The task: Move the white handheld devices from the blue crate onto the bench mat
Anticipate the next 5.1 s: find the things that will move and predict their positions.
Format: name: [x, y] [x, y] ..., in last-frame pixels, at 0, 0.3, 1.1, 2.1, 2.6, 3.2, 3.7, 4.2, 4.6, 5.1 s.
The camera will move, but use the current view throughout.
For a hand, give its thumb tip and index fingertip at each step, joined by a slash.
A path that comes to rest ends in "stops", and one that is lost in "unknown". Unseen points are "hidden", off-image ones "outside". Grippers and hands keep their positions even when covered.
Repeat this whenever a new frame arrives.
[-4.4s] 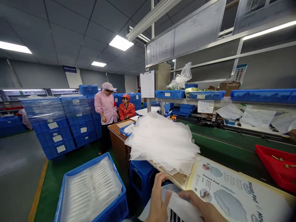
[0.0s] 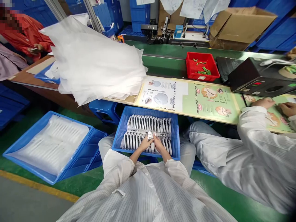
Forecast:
white handheld device: [149, 138] [149, 129] [145, 102] hidden hidden hidden hidden hidden hidden hidden
white handheld device: [154, 142] [164, 130] [184, 95] hidden hidden hidden hidden hidden hidden hidden
white handheld device: hidden hidden hidden hidden hidden [143, 138] [194, 104] [222, 101] [220, 94] [222, 95]
white handheld device: hidden hidden hidden hidden hidden [149, 140] [200, 106] [229, 102] [226, 94] [230, 99]
left hand: [154, 138]/[153, 136] [152, 126]/[154, 128] [144, 104]/[145, 102] unknown
right hand: [155, 131]/[151, 135] [163, 124]/[161, 123] [182, 95]/[183, 89] unknown

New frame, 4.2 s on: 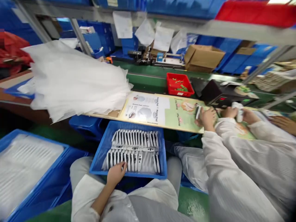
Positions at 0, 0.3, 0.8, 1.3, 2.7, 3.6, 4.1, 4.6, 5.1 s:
white handheld device: [198, 112] [195, 107] [196, 107] hidden hidden hidden hidden hidden hidden
white handheld device: [203, 113] [199, 106] [203, 111] hidden hidden hidden hidden hidden hidden
white handheld device: hidden hidden [134, 160] [131, 157] [142, 109] [184, 109] hidden hidden hidden
white handheld device: hidden hidden [139, 157] hidden [150, 108] [188, 108] hidden hidden hidden
white handheld device: hidden hidden hidden hidden hidden hidden [107, 160] [105, 157] [121, 147]
white handheld device: hidden hidden hidden hidden hidden hidden hidden [107, 158] [128, 143]
left hand: [126, 162]/[126, 165] [126, 163]/[125, 164] [138, 157]/[138, 152] [137, 148]/[136, 150] [147, 106]/[146, 108] [114, 154]/[114, 151] [115, 153]/[111, 152] [114, 149]/[115, 148] [122, 139]/[125, 137]
right hand: [199, 108]/[208, 107] [194, 108]/[197, 104] [140, 156]/[139, 155] unknown

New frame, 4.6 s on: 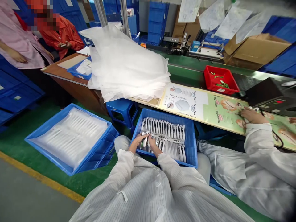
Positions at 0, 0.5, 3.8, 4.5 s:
white handheld device: [142, 140] [160, 134] hidden hidden
white handheld device: [146, 141] [168, 131] hidden hidden
white handheld device: hidden hidden [170, 131] [171, 102]
white handheld device: hidden hidden [191, 131] [193, 104]
left hand: [151, 135]/[148, 134] [164, 127]/[163, 126] [182, 129]/[178, 127] [180, 97]/[178, 97]
right hand: [150, 132]/[149, 136] [166, 127]/[166, 129] [195, 128]/[188, 132] [190, 104]/[193, 98]

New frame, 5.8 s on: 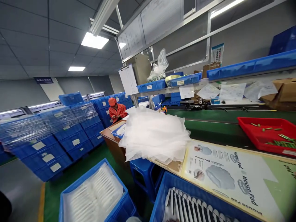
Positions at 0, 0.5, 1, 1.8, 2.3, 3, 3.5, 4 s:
white handheld device: hidden outside [226, 187] outside outside hidden hidden hidden
white handheld device: hidden outside [246, 191] outside outside hidden hidden hidden
white handheld device: hidden hidden outside outside outside outside outside [209, 193]
white handheld device: hidden hidden outside outside outside outside outside [251, 204]

